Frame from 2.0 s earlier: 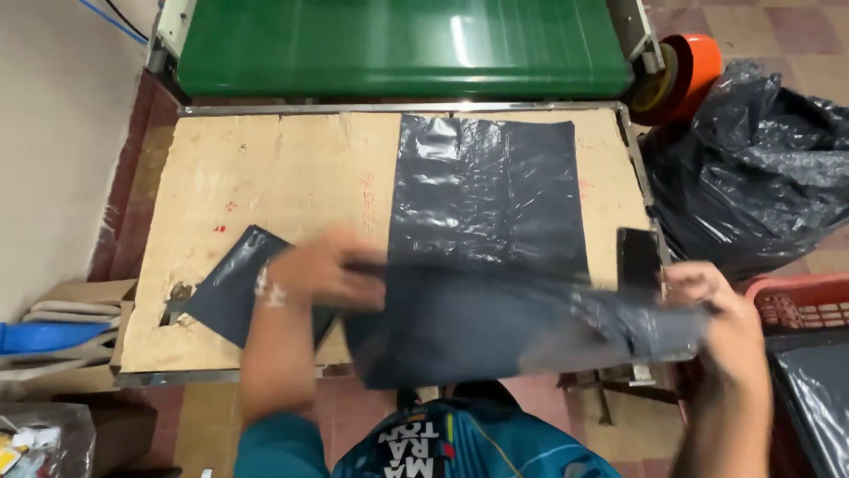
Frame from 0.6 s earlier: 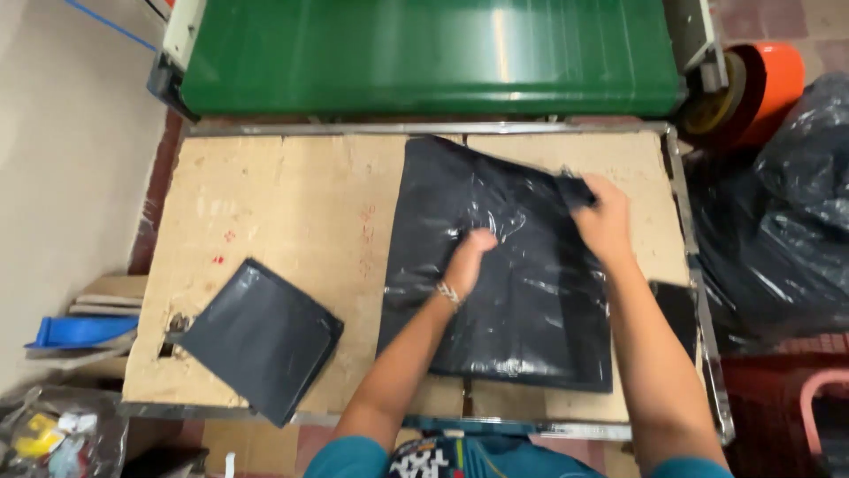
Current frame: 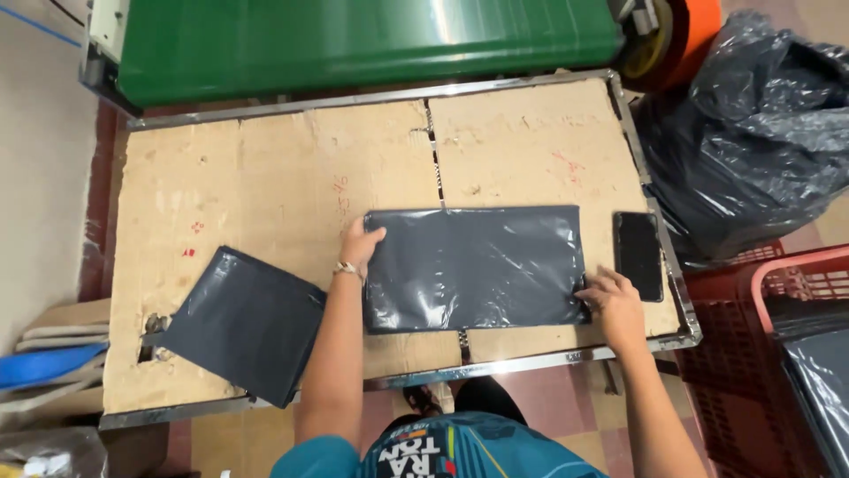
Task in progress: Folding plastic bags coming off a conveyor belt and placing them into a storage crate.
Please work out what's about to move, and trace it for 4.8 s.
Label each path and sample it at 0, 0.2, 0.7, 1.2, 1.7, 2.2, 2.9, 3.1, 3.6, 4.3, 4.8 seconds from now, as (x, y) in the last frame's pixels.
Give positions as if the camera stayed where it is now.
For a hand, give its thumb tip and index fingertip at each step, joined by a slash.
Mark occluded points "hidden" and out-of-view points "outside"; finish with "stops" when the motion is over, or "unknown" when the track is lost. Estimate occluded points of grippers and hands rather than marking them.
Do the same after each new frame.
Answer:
black plastic bag: (474, 268) (474, 268) (480, 273) (493, 286) (520, 272) (476, 290) (260, 312) (236, 308) (251, 331) outside outside
left hand: (388, 228)/(372, 216) (445, 233)/(431, 209) (422, 334)/(412, 296) (479, 256)/(468, 271) (470, 242)/(455, 240) (397, 304)/(394, 303) (203, 292)/(186, 279) (226, 306)/(182, 282) (241, 279)/(227, 265) outside/(764, 459) outside
right hand: (589, 297)/(573, 291) (499, 247)/(494, 220) (491, 276)/(497, 241) (517, 353)/(506, 353) (548, 318)/(541, 325) (501, 317)/(494, 284) (307, 324)/(321, 295) (251, 395)/(222, 349) (249, 355)/(263, 300) outside outside

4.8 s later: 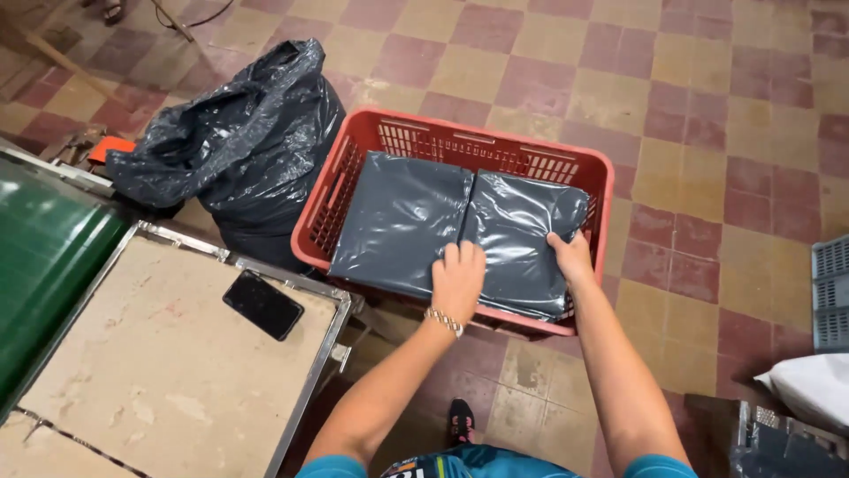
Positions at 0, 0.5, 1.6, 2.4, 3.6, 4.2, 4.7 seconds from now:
left hand: (479, 268)/(476, 253) (521, 303)/(527, 302) outside outside outside outside outside
right hand: (547, 234)/(559, 223) (480, 215)/(480, 178) (191, 404)/(188, 391) (37, 337)/(74, 342) outside outside outside

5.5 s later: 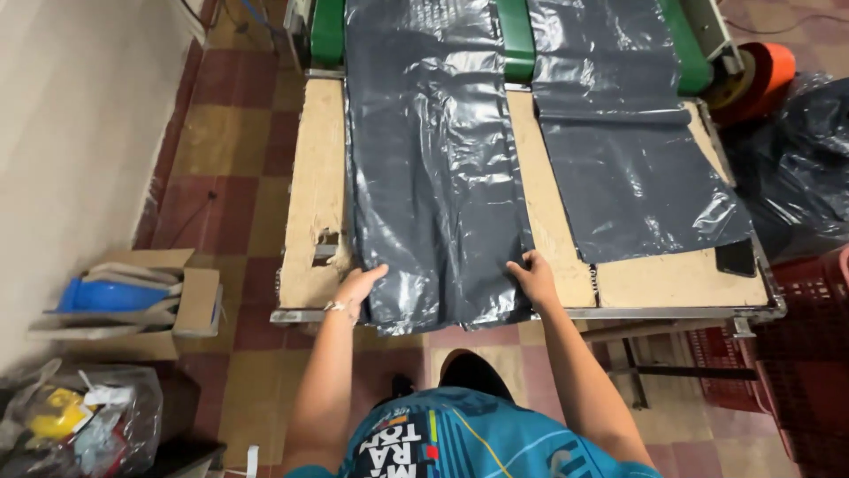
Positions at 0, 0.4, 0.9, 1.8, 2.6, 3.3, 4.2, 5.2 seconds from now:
black plastic bag: (435, 153) (451, 211) (460, 183) (452, 151) (452, 154) (458, 156) (453, 198) (453, 207)
left hand: (393, 263)/(374, 268) (361, 322)/(344, 291) (383, 105)/(370, 106) (371, 229)/(356, 228) (421, 239)/(409, 212) (433, 186)/(424, 164) (353, 137)/(388, 155) (396, 272)/(385, 232)
right hand: (511, 263)/(522, 261) (593, 330)/(581, 308) (561, 148)/(559, 155) (529, 250)/(531, 247) (485, 253)/(488, 221) (496, 171)/(502, 166) (517, 210)/(515, 208) (488, 224)/(505, 194)

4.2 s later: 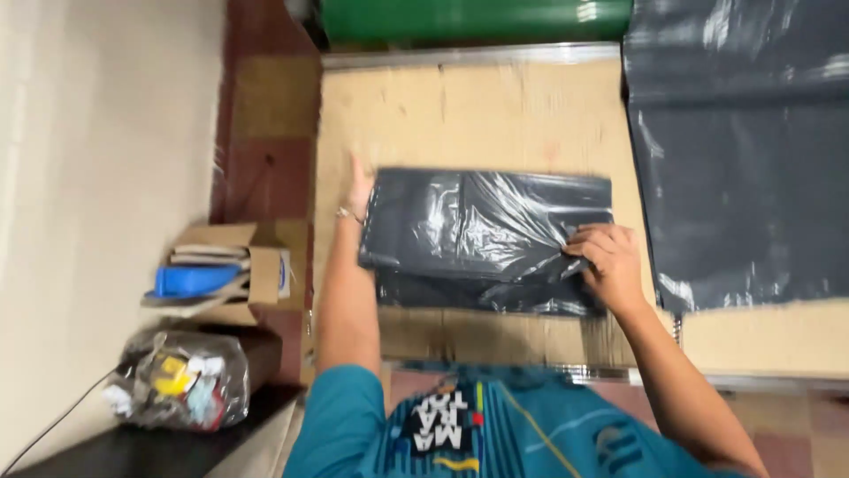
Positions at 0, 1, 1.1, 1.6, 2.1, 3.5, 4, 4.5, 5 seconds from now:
black plastic bag: (487, 239) (485, 249) (491, 248) (497, 271) (434, 255) (457, 265) stops
black plastic bag: (746, 113) (746, 113) (746, 113) (746, 113) (746, 113) (783, 178) (741, 286) (644, 197) (658, 197)
left hand: (373, 149)/(417, 163) (422, 317)/(409, 272) (410, 315)/(405, 298) (415, 232)/(415, 240) (409, 240)/(391, 223) (649, 311)/(688, 298) (694, 326)/(701, 315) (568, 193)/(542, 190) (711, 230)/(717, 187)
right hand: (570, 252)/(566, 251) (533, 258)/(558, 221) (468, 312)/(481, 262) (520, 308)/(507, 314) (663, 301)/(656, 289) outside outside (771, 126)/(780, 128) (768, 117)/(799, 114)

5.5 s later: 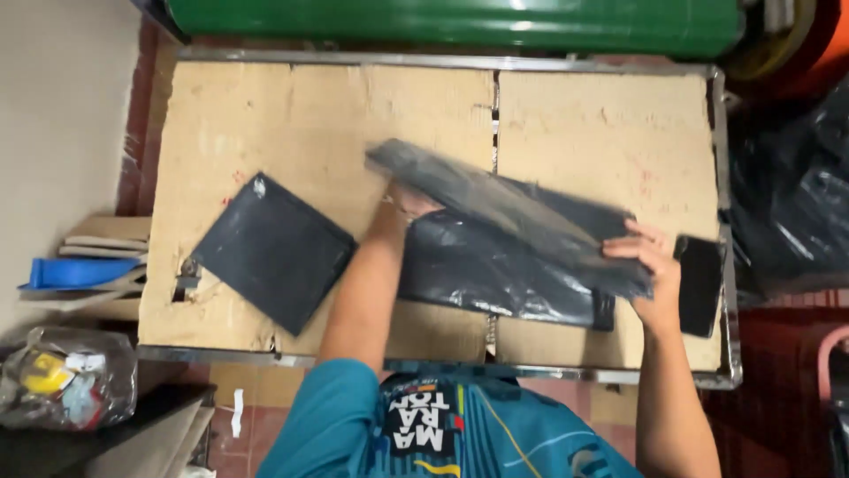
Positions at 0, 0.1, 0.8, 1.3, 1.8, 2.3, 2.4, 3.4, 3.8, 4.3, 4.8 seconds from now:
black plastic bag: (511, 246) (498, 251) (501, 266) (528, 293) (573, 292) (569, 311) (565, 305) (287, 258) (452, 364) outside outside
left hand: (406, 141)/(453, 165) (395, 153)/(422, 161) (421, 315)/(423, 287) (497, 356)/(501, 346) (530, 246)/(511, 253) (555, 277)/(547, 264) (533, 298)/(522, 285) (275, 210)/(259, 185) (425, 328)/(433, 317) outside outside
right hand: (598, 263)/(604, 249) (594, 291)/(595, 280) (465, 312)/(475, 262) (493, 341)/(495, 312) (587, 341)/(571, 346) (585, 337)/(587, 334) (569, 326)/(575, 315) (345, 257)/(373, 217) (453, 364)/(485, 312) outside outside

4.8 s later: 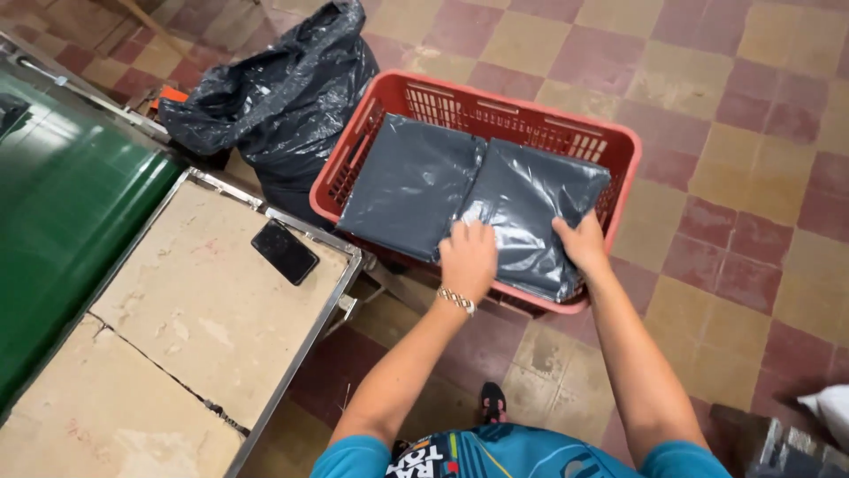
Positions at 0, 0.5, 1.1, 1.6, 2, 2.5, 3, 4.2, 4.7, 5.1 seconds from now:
black plastic bag: (533, 219) (520, 227) (428, 245) hidden hidden hidden hidden hidden hidden hidden
black plastic bag: hidden hidden hidden outside outside outside (139, 257) stops
left hand: (493, 248)/(487, 239) (527, 281)/(501, 265) (323, 395)/(327, 395) outside outside/(20, 456) outside outside outside outside outside
right hand: (557, 215)/(583, 193) (473, 193)/(474, 159) (350, 287)/(337, 262) (171, 366)/(176, 355) (130, 291)/(131, 293) (157, 287)/(166, 287) outside/(129, 444) (145, 462)/(130, 445) outside (77, 452)/(60, 448)

